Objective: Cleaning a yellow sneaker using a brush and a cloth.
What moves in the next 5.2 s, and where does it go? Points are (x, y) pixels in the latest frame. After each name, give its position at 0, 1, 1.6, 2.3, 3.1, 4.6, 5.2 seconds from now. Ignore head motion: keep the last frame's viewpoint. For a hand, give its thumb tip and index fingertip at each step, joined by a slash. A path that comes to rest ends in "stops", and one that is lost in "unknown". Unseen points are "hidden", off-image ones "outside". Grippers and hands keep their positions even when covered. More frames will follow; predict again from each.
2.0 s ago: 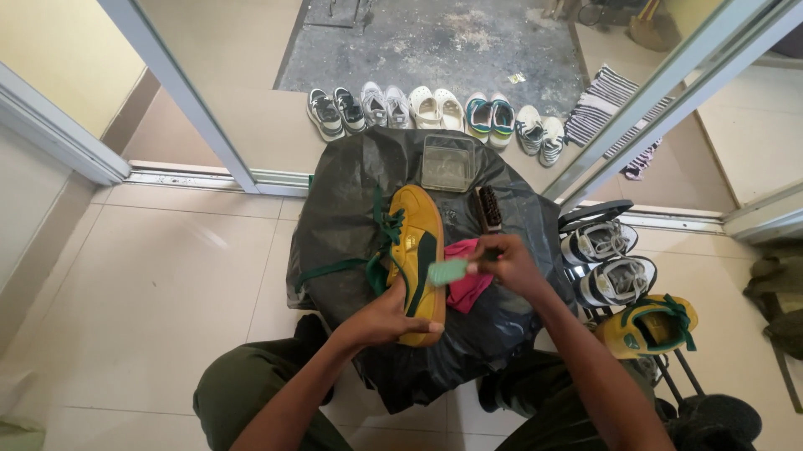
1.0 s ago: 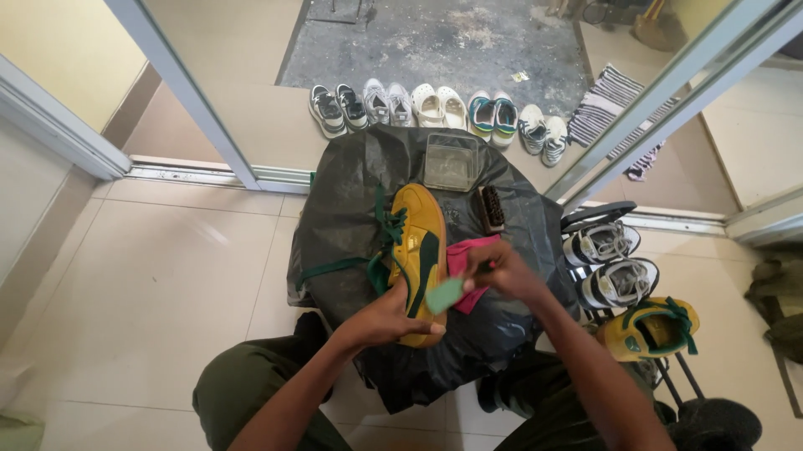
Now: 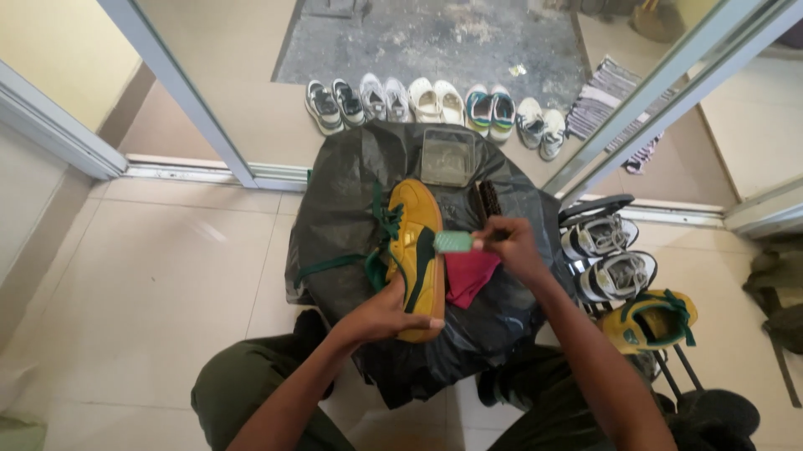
green scrub brush: (458, 242) (451, 252) (449, 274) (448, 246) (421, 183) (458, 154) (448, 164)
right hand: (469, 247)/(476, 241) (457, 254)/(462, 248) (459, 273)/(463, 263) (457, 243)/(466, 240) (431, 191)/(438, 197) (464, 162)/(467, 161) (454, 164)/(458, 171)

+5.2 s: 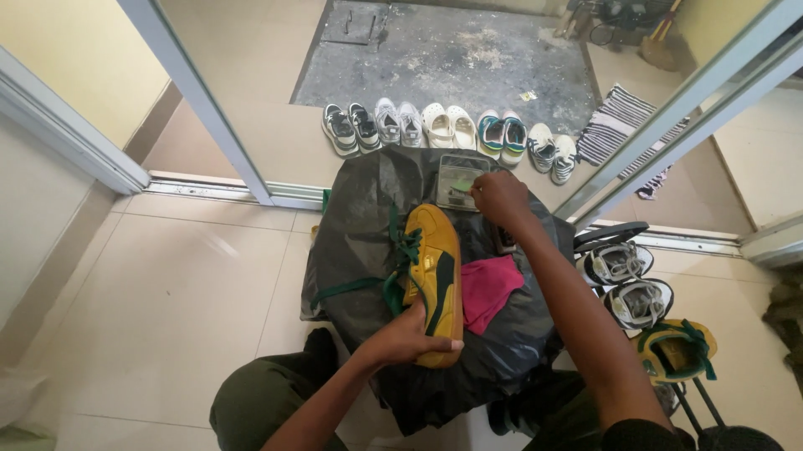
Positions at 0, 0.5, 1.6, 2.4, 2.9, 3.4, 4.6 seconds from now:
green scrub brush: (465, 188) (476, 175) (445, 277) (451, 258) (452, 289) (451, 243) (457, 259)
left hand: (462, 343)/(437, 284) (462, 341)/(436, 286) (467, 320)/(452, 294) (462, 328)/(449, 296) (464, 327)/(454, 310) (463, 330)/(449, 291) (466, 352)/(444, 292)
right hand: (471, 189)/(475, 195) (484, 180)/(485, 180) (457, 300)/(452, 285) (460, 277)/(453, 256) (464, 318)/(457, 293) (458, 266)/(455, 246) (464, 280)/(465, 259)

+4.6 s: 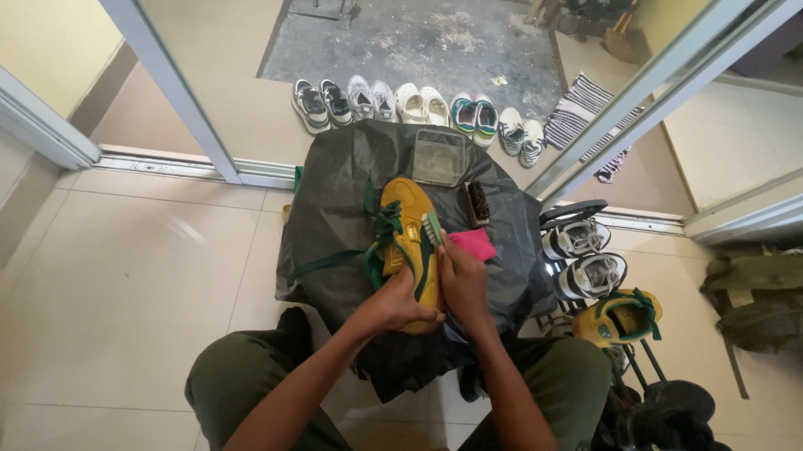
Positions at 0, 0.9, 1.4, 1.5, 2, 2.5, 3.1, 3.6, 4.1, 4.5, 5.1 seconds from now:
green scrub brush: (434, 231) (434, 270) (432, 292) (433, 258) (440, 296) (443, 305) (428, 301) (417, 242) (421, 190) (456, 157) (438, 152)
left hand: (443, 318)/(421, 263) (417, 257)/(404, 284) (415, 253)/(407, 285) (415, 253)/(408, 285) (415, 256)/(403, 284) (414, 255)/(407, 284) (411, 256)/(407, 287) (403, 265)/(410, 289) (418, 258)/(408, 288) (418, 258)/(410, 286) (426, 257)/(410, 284)
right hand: (441, 251)/(442, 231) (440, 297)/(443, 273) (439, 314)/(439, 291) (441, 280)/(443, 258) (447, 324)/(449, 299) (446, 340)/(451, 311) (436, 332)/(434, 308) (428, 269)/(426, 249) (430, 202)/(424, 193) (458, 170)/(460, 162) (448, 162)/(446, 156)

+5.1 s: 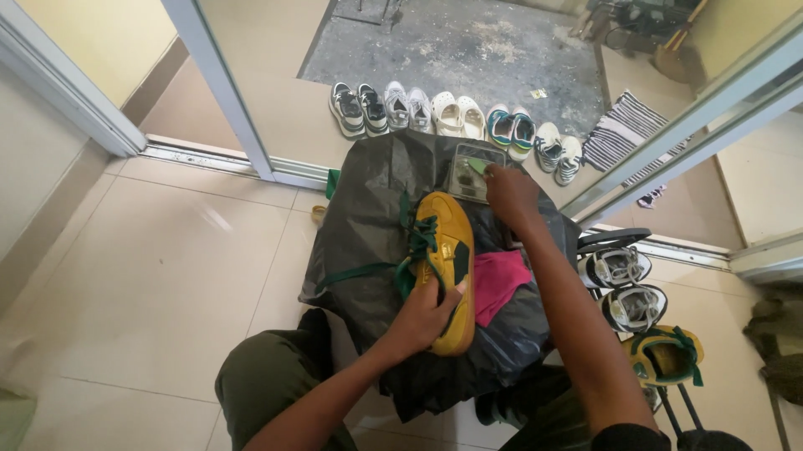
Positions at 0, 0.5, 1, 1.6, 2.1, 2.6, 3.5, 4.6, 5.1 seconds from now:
green scrub brush: (479, 168) (504, 192) (500, 310) (481, 292) (475, 289) (467, 356) (474, 273) (465, 375) (469, 226)
left hand: (464, 280)/(445, 306) (463, 288)/(444, 307) (465, 281)/(441, 314) (467, 279)/(449, 319) (464, 282)/(456, 314) (459, 297)/(457, 291) (462, 280)/(440, 316) (462, 279)/(442, 318) (455, 285)/(456, 295)
right hand: (488, 179)/(486, 172) (519, 201)/(511, 198) (507, 335)/(506, 308) (482, 315)/(482, 297) (479, 310)/(476, 296) (464, 391)/(469, 365) (479, 296)/(477, 280) (468, 412)/(472, 385) (475, 243)/(471, 235)

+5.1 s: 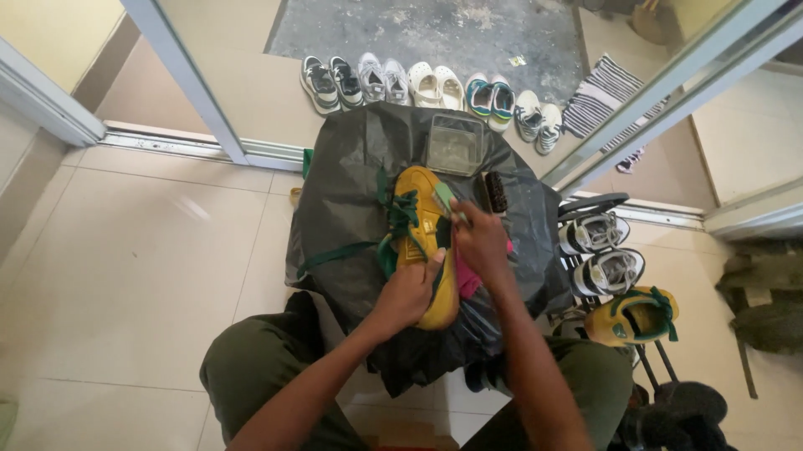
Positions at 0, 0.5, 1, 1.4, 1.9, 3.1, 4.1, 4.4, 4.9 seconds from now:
green scrub brush: (447, 200) (450, 212) (428, 179) (439, 185) (444, 186) (423, 170) (430, 177) (444, 206) (458, 243)
left hand: (435, 261)/(437, 271) (443, 253)/(434, 289) (449, 260)/(434, 290) (442, 257)/(429, 291) (452, 261)/(432, 292) (445, 260)/(426, 294) (455, 284)/(429, 290) (454, 280)/(433, 288) (461, 284)/(435, 286)
right hand: (454, 217)/(450, 209) (459, 233)/(452, 225) (440, 193)/(434, 188) (448, 203)/(444, 200) (455, 206)/(449, 197) (433, 181)/(430, 181) (440, 193)/(436, 189) (457, 227)/(450, 221) (472, 268)/(464, 254)

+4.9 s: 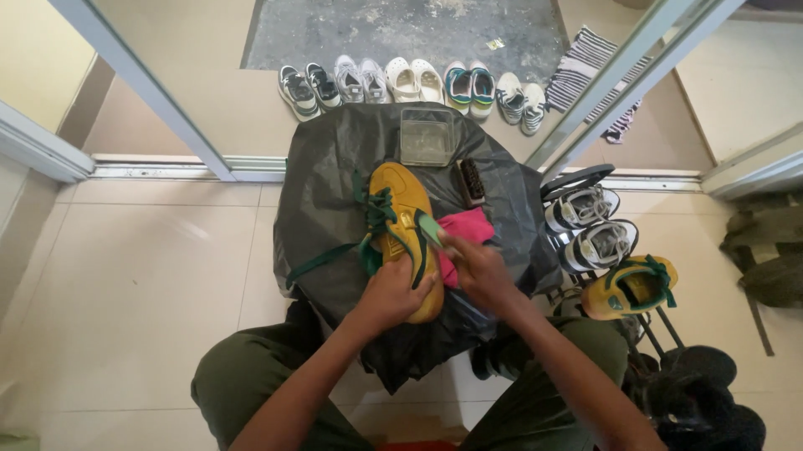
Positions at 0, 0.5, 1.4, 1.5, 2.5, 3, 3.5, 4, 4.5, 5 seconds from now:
yellow sneaker with green laces: (403, 241) (402, 239) (399, 241) (400, 243) (398, 241) (399, 243) (404, 238) (400, 251) (394, 256) (394, 254)
green scrub brush: (432, 232) (434, 276) (436, 285) (436, 308) (429, 274) (428, 187) (515, 194) (502, 194) (440, 128) (430, 131)
left hand: (436, 272)/(413, 277) (420, 253)/(405, 288) (414, 251)/(404, 285) (414, 252)/(403, 286) (415, 255)/(402, 285) (428, 265)/(404, 281) (396, 284)/(369, 278) (356, 283)/(350, 266) (421, 274)/(403, 244) (413, 276)/(408, 228)
right hand: (448, 256)/(439, 242) (445, 309)/(441, 280) (443, 308)/(437, 297) (446, 327)/(441, 315) (441, 305)/(436, 282) (440, 198)/(432, 186) (530, 214)/(521, 198) (517, 213)/(515, 193) (446, 141)/(447, 133) (442, 143)/(446, 140)

